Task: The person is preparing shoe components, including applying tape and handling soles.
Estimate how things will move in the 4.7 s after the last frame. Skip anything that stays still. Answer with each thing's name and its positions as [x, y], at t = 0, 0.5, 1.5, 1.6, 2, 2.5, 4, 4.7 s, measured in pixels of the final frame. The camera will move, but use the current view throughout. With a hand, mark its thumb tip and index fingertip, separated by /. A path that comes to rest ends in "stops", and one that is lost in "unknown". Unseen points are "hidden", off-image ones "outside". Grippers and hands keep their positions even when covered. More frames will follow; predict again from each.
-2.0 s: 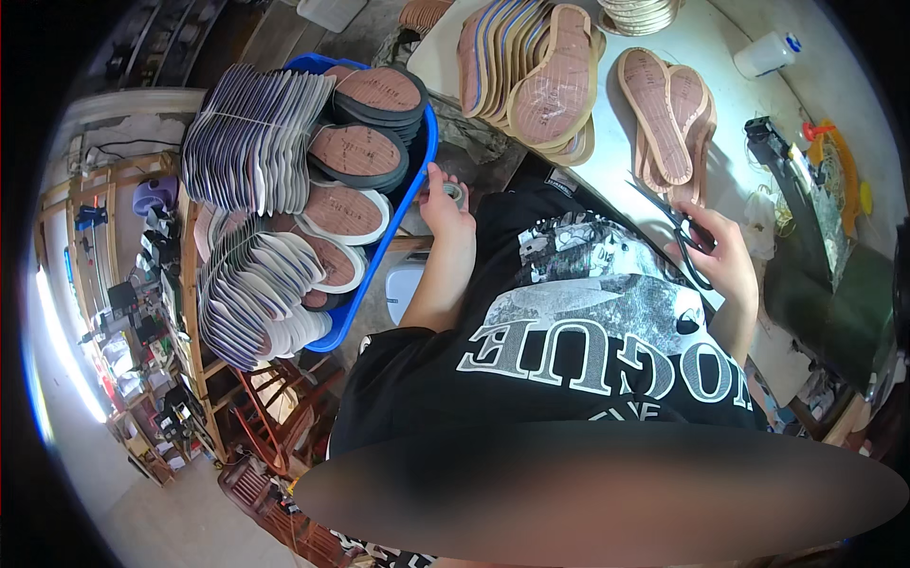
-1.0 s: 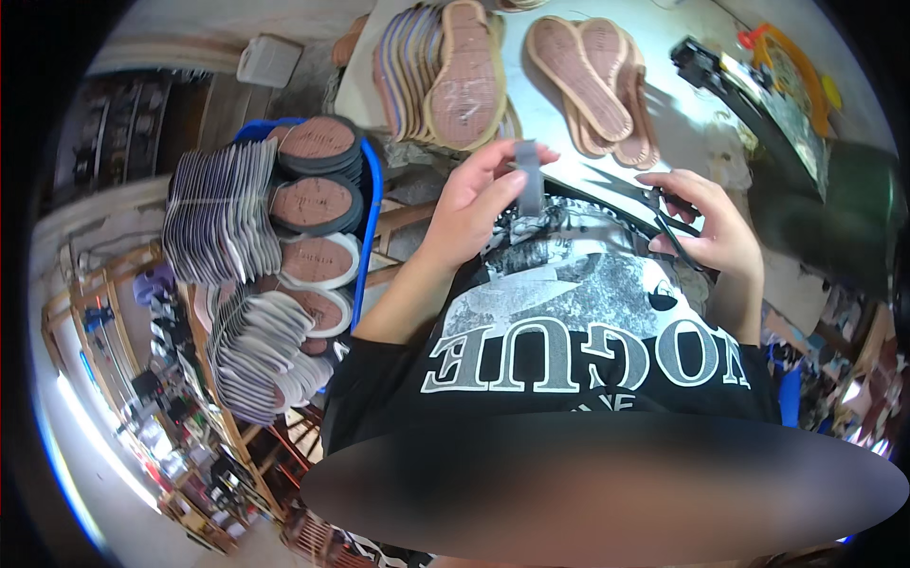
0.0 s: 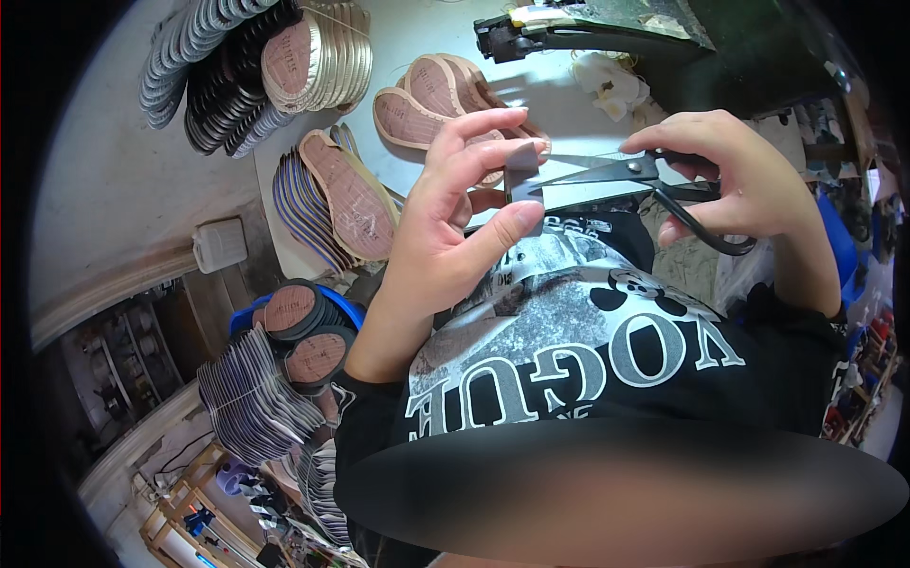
black-handled scissors: [648, 173] [644, 169] [590, 144] [574, 156] [567, 147] [627, 167] [665, 38] outside
gray tape roll: [525, 196] [536, 186] [556, 169] [548, 182] [551, 180] [531, 179] [516, 146] [551, 187]
left hand: [539, 214]/[542, 150] [555, 207]/[559, 144] [547, 163]/[552, 125] [536, 156]/[544, 130] [543, 169]/[546, 131] [533, 179]/[520, 112] [522, 141]/[508, 65] [529, 151]/[515, 63]
right hand: [665, 246]/[633, 147] [664, 238]/[631, 142] [543, 210]/[561, 124] [533, 217]/[553, 132] [534, 209]/[545, 135] [620, 218]/[605, 145] [668, 55]/[709, 38] outside

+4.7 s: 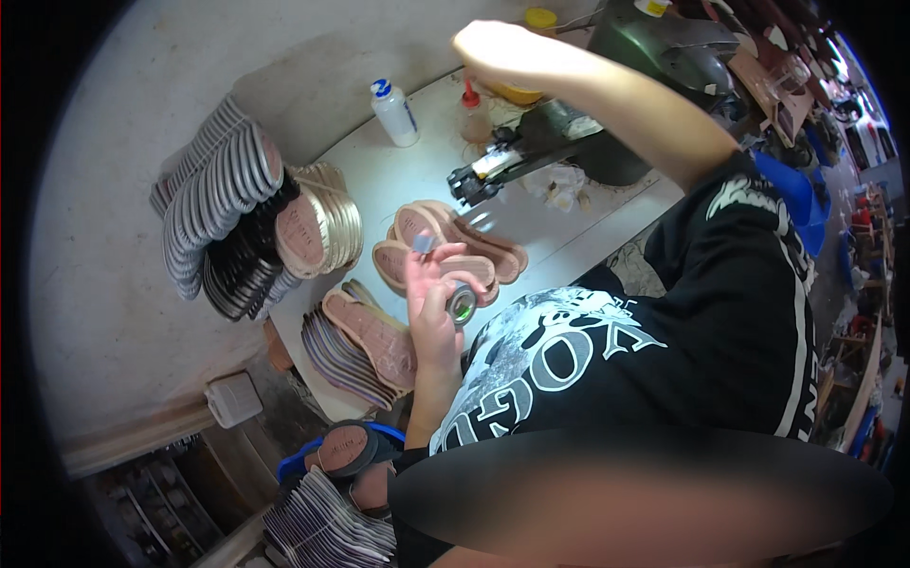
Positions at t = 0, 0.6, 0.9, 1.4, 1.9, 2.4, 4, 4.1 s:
black-handled scissors: [520, 96] [528, 52] [528, 52] [528, 52] hidden hidden hidden hidden
gray tape roll: [459, 302] [519, 294] [529, 265] [514, 58] hidden hidden hidden hidden
small piece of gray tape: [424, 244] [469, 239] [459, 264] [457, 274] [480, 262] [483, 220] [491, 189] [491, 188]
left hand: [448, 286]/[426, 235] [503, 291]/[465, 226] [475, 290]/[462, 246] [457, 280]/[460, 266] [471, 277]/[480, 231] [473, 226]/[468, 222] [479, 188]/[469, 186] [479, 188]/[469, 185]
right hand: [458, 93]/[468, 88] [508, 327]/[499, 301] [528, 298]/[528, 271] [488, 233]/[481, 194] [488, 273]/[489, 265] [490, 230]/[491, 227] [493, 196]/[510, 213] [493, 196]/[510, 213]

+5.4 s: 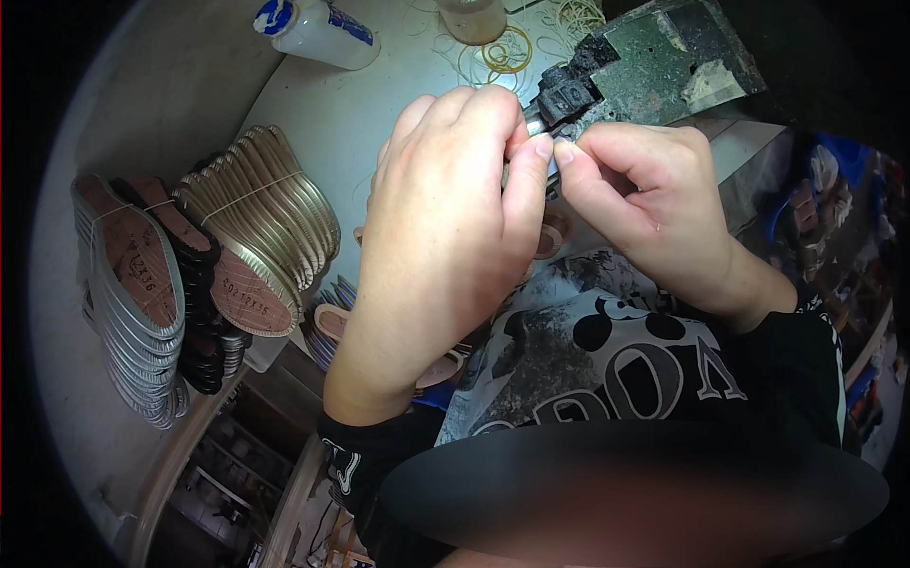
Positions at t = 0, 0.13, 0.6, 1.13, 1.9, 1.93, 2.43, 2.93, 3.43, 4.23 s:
small piece of gray tape: [552, 153] [554, 148] [553, 151] [560, 150] [556, 150] [556, 150] [558, 151] [551, 149] [551, 146] [543, 135]
left hand: [533, 145]/[502, 151] [534, 140]/[500, 145] [541, 133]/[503, 143] [545, 143]/[520, 146] stops
right hand: [561, 158]/[598, 190] [563, 155]/[597, 189] [562, 156]/[588, 181] [567, 159]/[599, 184] [570, 160]/[598, 182] [570, 159]/[595, 180] [568, 160]/[595, 186] [561, 152]/[585, 179] [557, 151]/[581, 170] [587, 193]/[615, 219]

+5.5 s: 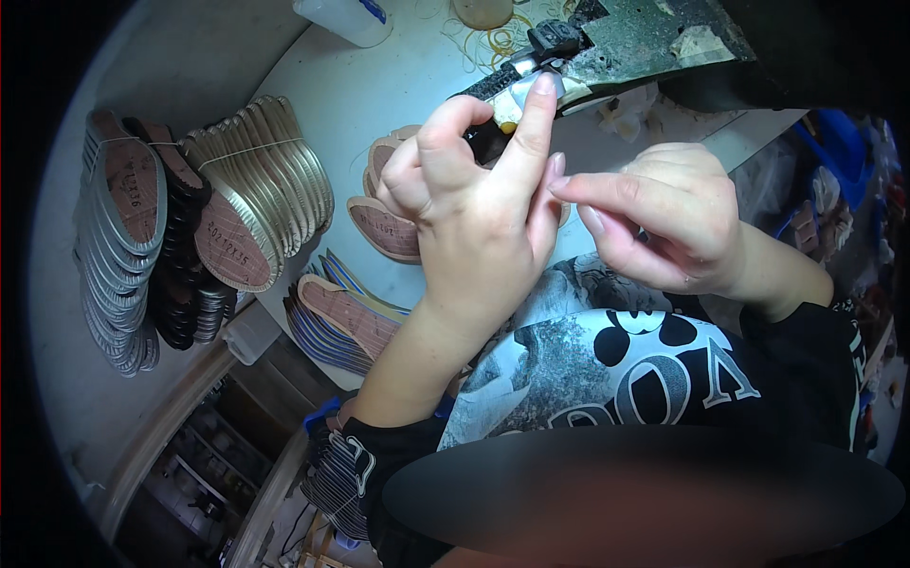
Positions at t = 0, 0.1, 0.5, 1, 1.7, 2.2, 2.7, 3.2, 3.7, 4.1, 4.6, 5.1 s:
small piece of gray tape: [539, 88] [539, 88] [518, 86] [506, 84] [511, 73] [514, 81] [517, 86] [518, 88] [523, 91] stops
left hand: [549, 166]/[547, 91] [557, 166]/[556, 92] [562, 159]/[543, 78] [537, 167]/[498, 90] [532, 156]/[507, 88] [542, 147]/[529, 77] [538, 151]/[528, 81] [529, 150]/[531, 90] [540, 151]/[541, 92] [547, 152]/[545, 88] [552, 148]/[546, 83] [526, 150]/[489, 99]
right hand: [591, 212]/[570, 191] [595, 218]/[575, 201] [586, 231]/[566, 219] [566, 188]/[528, 114] [566, 153]/[525, 88] [589, 170]/[551, 113] [595, 157]/[543, 98] [608, 143]/[551, 83] [606, 167]/[574, 117] [602, 164]/[573, 119] [582, 113]/[576, 93] [565, 102]/[578, 98]

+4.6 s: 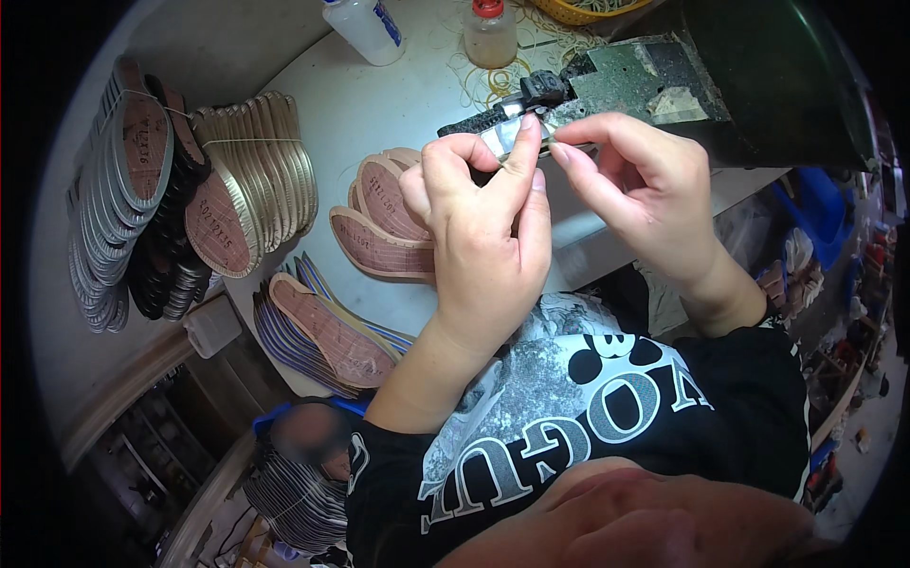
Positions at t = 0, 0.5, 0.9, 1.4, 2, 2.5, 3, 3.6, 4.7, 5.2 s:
small piece of gray tape: [518, 132] [520, 134] [518, 131] [523, 193] [524, 176] [532, 149] [531, 135] [533, 131] [531, 129] [513, 130]
left hand: [532, 190]/[536, 129] [508, 189]/[482, 137] [496, 179]/[466, 131] [509, 192]/[493, 185] [506, 177]/[491, 173] [521, 163]/[502, 164] [515, 142]/[499, 141] [522, 139]/[506, 136] [516, 138]/[502, 133] [487, 125]/[466, 126]
right hand: [565, 161]/[562, 141] [550, 148]/[563, 147] [527, 156]/[542, 154] [527, 214]/[542, 204] [519, 216]/[540, 190] [544, 158]/[551, 167] [540, 146]/[568, 161] [543, 139]/[571, 159] [538, 134]/[565, 155] [536, 127]/[562, 147]

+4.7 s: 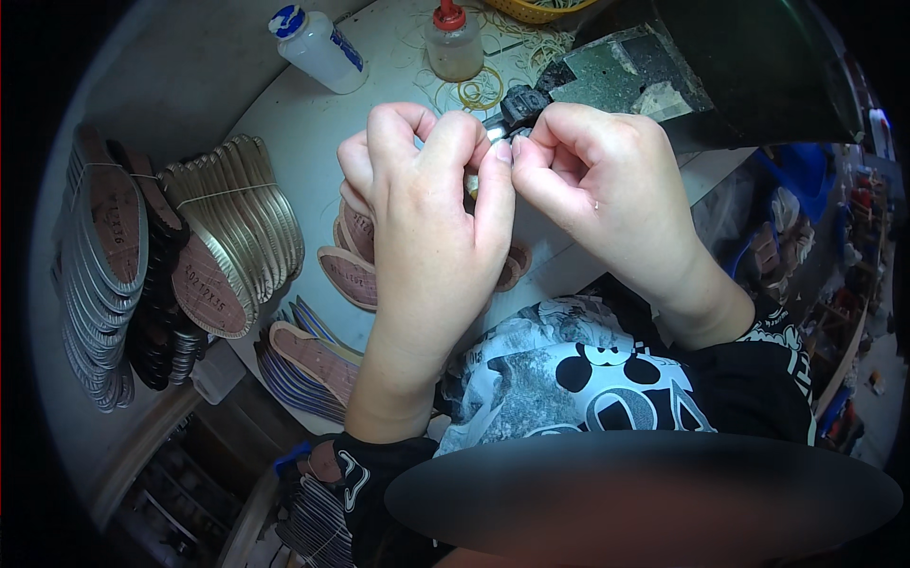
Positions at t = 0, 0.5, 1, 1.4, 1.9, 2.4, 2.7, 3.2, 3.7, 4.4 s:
small piece of gray tape: [510, 149] [492, 152] [503, 149] [496, 147] hidden hidden hidden hidden hidden hidden
left hand: [496, 160]/[481, 158] [465, 151]/[443, 154] [495, 192]/[498, 151] [514, 199]/[502, 150] [510, 190]/[482, 136] [483, 191]/[456, 136] [469, 199]/[444, 146] [453, 193]/[444, 146] [454, 187]/[454, 141] [467, 180]/[474, 129]
right hand: [519, 155]/[548, 171] [516, 147]/[544, 162] [538, 167]/[568, 185] [554, 201]/[579, 215] [550, 206]/[559, 204] [545, 226]/[536, 204] [527, 227]/[503, 171] [492, 170]/[442, 116] [510, 176]/[466, 132] [525, 205]/[482, 143]

